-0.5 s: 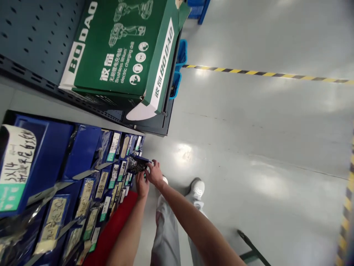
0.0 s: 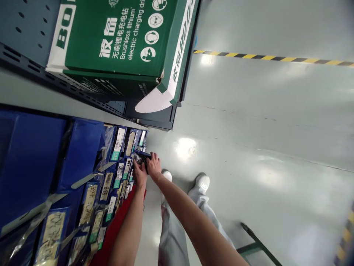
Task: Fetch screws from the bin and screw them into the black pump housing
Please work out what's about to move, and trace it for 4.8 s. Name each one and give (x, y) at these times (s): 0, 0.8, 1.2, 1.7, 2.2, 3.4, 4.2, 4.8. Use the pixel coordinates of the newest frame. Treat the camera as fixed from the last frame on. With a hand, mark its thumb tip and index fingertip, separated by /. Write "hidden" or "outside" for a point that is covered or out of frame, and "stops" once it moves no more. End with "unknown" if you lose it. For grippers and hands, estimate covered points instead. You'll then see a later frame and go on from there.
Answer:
small clear plastic bag: (137, 158) (137, 157) (139, 164) (139, 162) (138, 163) (143, 166) stops
left hand: (143, 164)/(134, 159) (141, 159)/(141, 160) (144, 173)/(143, 174) (142, 163)/(143, 169) (141, 167)/(142, 168) (144, 172)/(143, 171) (143, 171)/(142, 170) (145, 172)/(144, 171)
right hand: (146, 162)/(147, 161) (156, 168)/(155, 169) (151, 164)/(148, 163) (149, 164)/(149, 164) (147, 163)/(148, 164) (147, 175)/(147, 175) stops

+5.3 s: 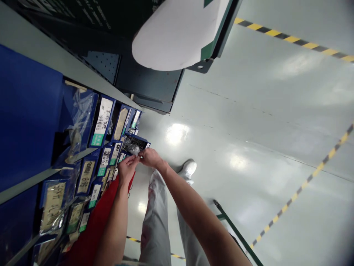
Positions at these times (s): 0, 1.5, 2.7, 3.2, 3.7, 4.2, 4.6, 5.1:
left hand: (139, 158)/(136, 156) (135, 156)/(136, 157) (134, 154)/(135, 155) (135, 156)/(137, 155) (135, 158)/(136, 158) (131, 156)/(132, 157) (134, 157)/(135, 158) (130, 160)/(130, 161)
right hand: (138, 160)/(138, 159) (136, 160)/(137, 158) (140, 156)/(137, 157) (137, 156)/(138, 157) (136, 155)/(136, 156) (142, 147)/(141, 146) (137, 150)/(137, 151) (137, 152)/(138, 155)

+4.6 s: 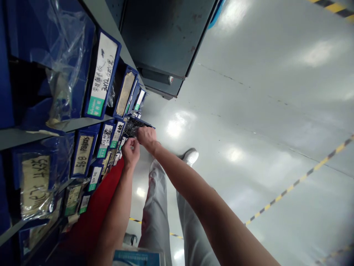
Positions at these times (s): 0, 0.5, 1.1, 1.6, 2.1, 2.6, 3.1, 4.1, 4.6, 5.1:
blue screw bin with white label: (139, 128) (139, 128) (139, 128) (139, 128) (139, 128) (140, 130) (131, 124) hidden hidden hidden
blue screw bin with beige label: hidden hidden hidden hidden hidden hidden (137, 119) (142, 124) stops
left hand: (137, 141)/(138, 142) (133, 144)/(132, 145) (146, 143)/(150, 141) (150, 137)/(164, 130) (146, 141)/(151, 142) (128, 131)/(130, 133) (138, 159)/(140, 157) (140, 128)/(139, 125) (142, 127)/(142, 128) (154, 134)/(153, 137)
right hand: (140, 134)/(140, 135) (140, 137)/(141, 140) (141, 139)/(140, 138) (157, 160)/(158, 149) (160, 142)/(158, 144) (147, 141)/(145, 142) (127, 136)/(125, 128) (146, 127)/(148, 131) (147, 128)/(149, 133) (161, 123)/(154, 123)

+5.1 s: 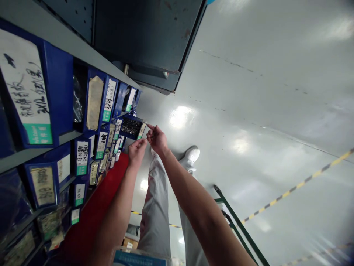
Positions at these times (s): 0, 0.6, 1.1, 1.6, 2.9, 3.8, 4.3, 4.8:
handful of black screws: (153, 138) (157, 138) (162, 139) (163, 141) (169, 147) (173, 150) (176, 153) (178, 159)
left hand: (146, 140)/(147, 141) (137, 139)/(136, 136) (133, 130)/(130, 130) (131, 129)/(130, 129) (132, 128)/(131, 126) (177, 160)/(179, 154) (150, 149)/(151, 152) (135, 138)/(135, 146)
right hand: (155, 126)/(148, 126) (154, 130)/(146, 131) (159, 131)/(150, 130) (161, 132)/(150, 131) (166, 138)/(157, 138) (169, 140)/(162, 140) (173, 142)/(166, 142) (176, 149)/(168, 149)

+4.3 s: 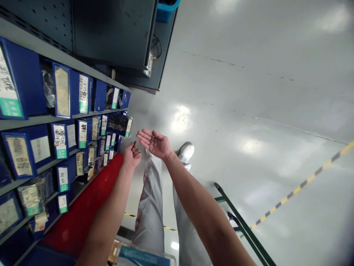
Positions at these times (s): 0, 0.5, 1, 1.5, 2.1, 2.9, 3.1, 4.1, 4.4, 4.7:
blue screw bin with white label: hidden hidden (111, 126) (110, 127) (117, 128) stops
blue screw bin with beige label: (120, 124) (117, 125) (113, 120) (113, 120) (113, 120) hidden hidden hidden hidden hidden
handful of black screws: (154, 141) (157, 147) (158, 150) (161, 149) (160, 151) (153, 148) (154, 148) (157, 147) (158, 148) (162, 147)
left hand: (134, 141)/(135, 144) (123, 134)/(123, 141) (111, 128)/(112, 136) (111, 134)/(116, 141) (125, 137)/(125, 140) (111, 149)/(117, 142) (104, 140)/(104, 134) (109, 125)/(108, 122) (111, 128)/(110, 124) (113, 126)/(112, 123)
right hand: (152, 132)/(142, 131) (156, 138)/(146, 138) (156, 141)/(146, 141) (158, 141)/(147, 142) (156, 142)/(148, 147) (149, 140)/(141, 144) (149, 140)/(142, 144) (152, 139)/(146, 143) (154, 140)/(147, 143) (158, 140)/(150, 144)

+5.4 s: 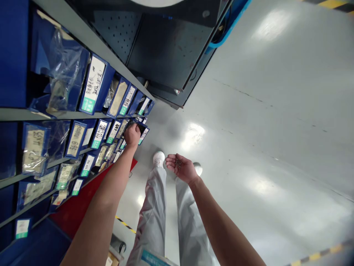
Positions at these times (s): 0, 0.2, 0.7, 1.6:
left hand: (137, 127)/(138, 126) (136, 126)/(138, 126) (133, 129)/(134, 127) (134, 134)/(137, 134)

